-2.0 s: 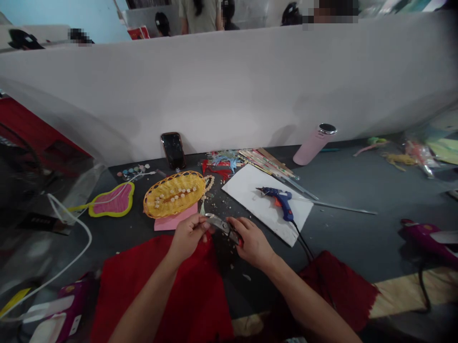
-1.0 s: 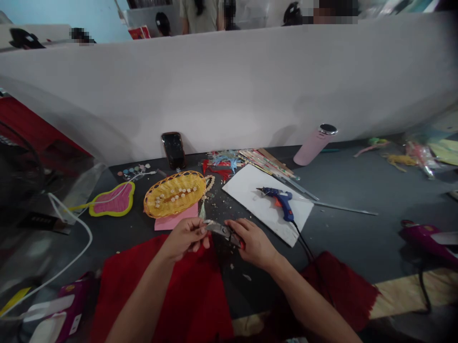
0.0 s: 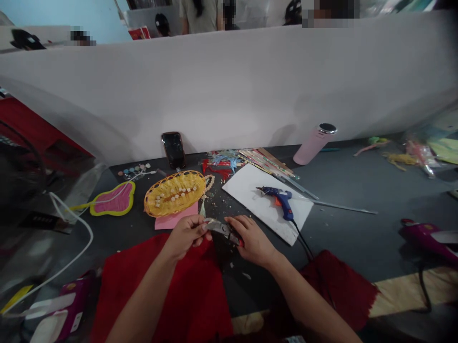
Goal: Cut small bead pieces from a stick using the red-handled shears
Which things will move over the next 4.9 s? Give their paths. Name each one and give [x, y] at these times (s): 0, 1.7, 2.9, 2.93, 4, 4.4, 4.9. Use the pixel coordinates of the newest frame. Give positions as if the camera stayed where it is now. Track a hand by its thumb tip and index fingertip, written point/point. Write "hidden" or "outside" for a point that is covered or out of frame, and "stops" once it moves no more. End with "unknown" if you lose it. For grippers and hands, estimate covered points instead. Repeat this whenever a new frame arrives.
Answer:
red-handled shears: [227, 231] [260, 221] [239, 215] [238, 215] [228, 226] stops
thin wooden stick: [201, 226] [247, 210] [216, 202] [214, 201] [202, 222] stops
left hand: [210, 225]/[206, 230] [195, 238]/[200, 238] [183, 230]/[180, 215] [185, 228]/[182, 212] [209, 222]/[212, 222] [211, 223]/[213, 226] [211, 225]/[214, 228]
right hand: [241, 241]/[225, 220] [245, 222]/[248, 214] [236, 226]/[235, 209] [236, 226]/[234, 209] [242, 237]/[229, 215] [243, 240]/[227, 218] [244, 240]/[228, 219]

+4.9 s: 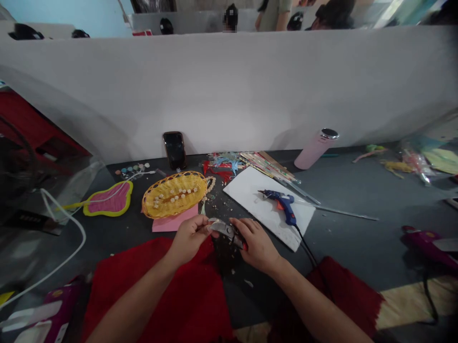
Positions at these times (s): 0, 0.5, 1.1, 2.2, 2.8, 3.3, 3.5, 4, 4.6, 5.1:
left hand: [213, 227]/[216, 230] [216, 227]/[215, 232] [216, 225]/[216, 221] [217, 229]/[212, 234] [217, 228]/[212, 233] [217, 233]/[212, 237] [217, 229]/[215, 232] [214, 226]/[214, 227] [217, 231]/[210, 236] [216, 226]/[215, 228]

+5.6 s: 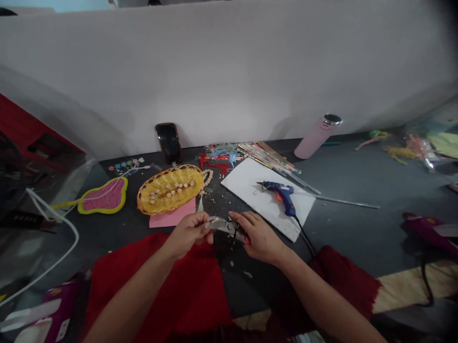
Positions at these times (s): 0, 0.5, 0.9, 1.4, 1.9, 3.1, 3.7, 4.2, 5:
thin wooden stick: [208, 222] [209, 223] [207, 218] [208, 224] [207, 219] [208, 216] [209, 225] [217, 227] hidden
left hand: [214, 224]/[209, 230] [215, 225]/[210, 231] [214, 220]/[215, 222] [216, 226]/[210, 233] [214, 223]/[213, 226] [214, 220]/[213, 220] [215, 227]/[211, 231] [220, 228]/[219, 233] [164, 203]/[164, 205]
right hand: [247, 239]/[229, 214] [244, 237]/[229, 218] [244, 237]/[230, 215] [245, 237]/[229, 215] [245, 236]/[231, 217] [244, 235]/[231, 213] [244, 239]/[229, 218] [247, 232]/[235, 214] [239, 231]/[233, 215]

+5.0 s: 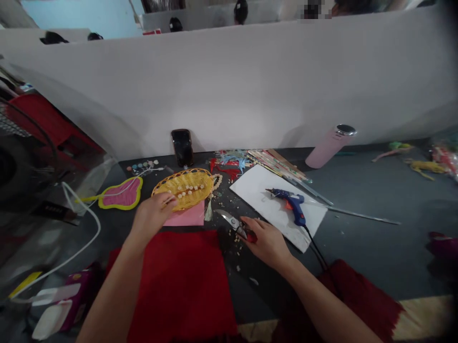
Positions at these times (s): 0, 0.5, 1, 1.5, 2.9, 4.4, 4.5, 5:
red-handled shears: [238, 227] [233, 237] [264, 228] [275, 229] [276, 225] stops
small wooden bead piece: hidden hidden hidden [209, 229] [233, 237] [231, 241] stops
left hand: [177, 202]/[176, 204] [164, 204]/[162, 205] [187, 209]/[186, 209] [220, 234]/[219, 234] [232, 239]/[231, 247] [231, 242]/[232, 254] stops
right hand: [247, 235]/[241, 219] [247, 244]/[235, 226] [270, 241]/[269, 219] [283, 242]/[282, 227] [238, 238]/[234, 238] [237, 245]/[232, 241] stops

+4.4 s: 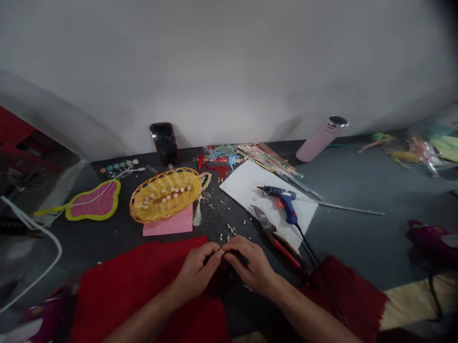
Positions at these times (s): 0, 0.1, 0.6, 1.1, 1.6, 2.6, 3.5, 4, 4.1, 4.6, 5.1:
left hand: [221, 253]/[223, 265] [222, 253]/[222, 266] [222, 252]/[223, 264] [222, 252]/[224, 255] stops

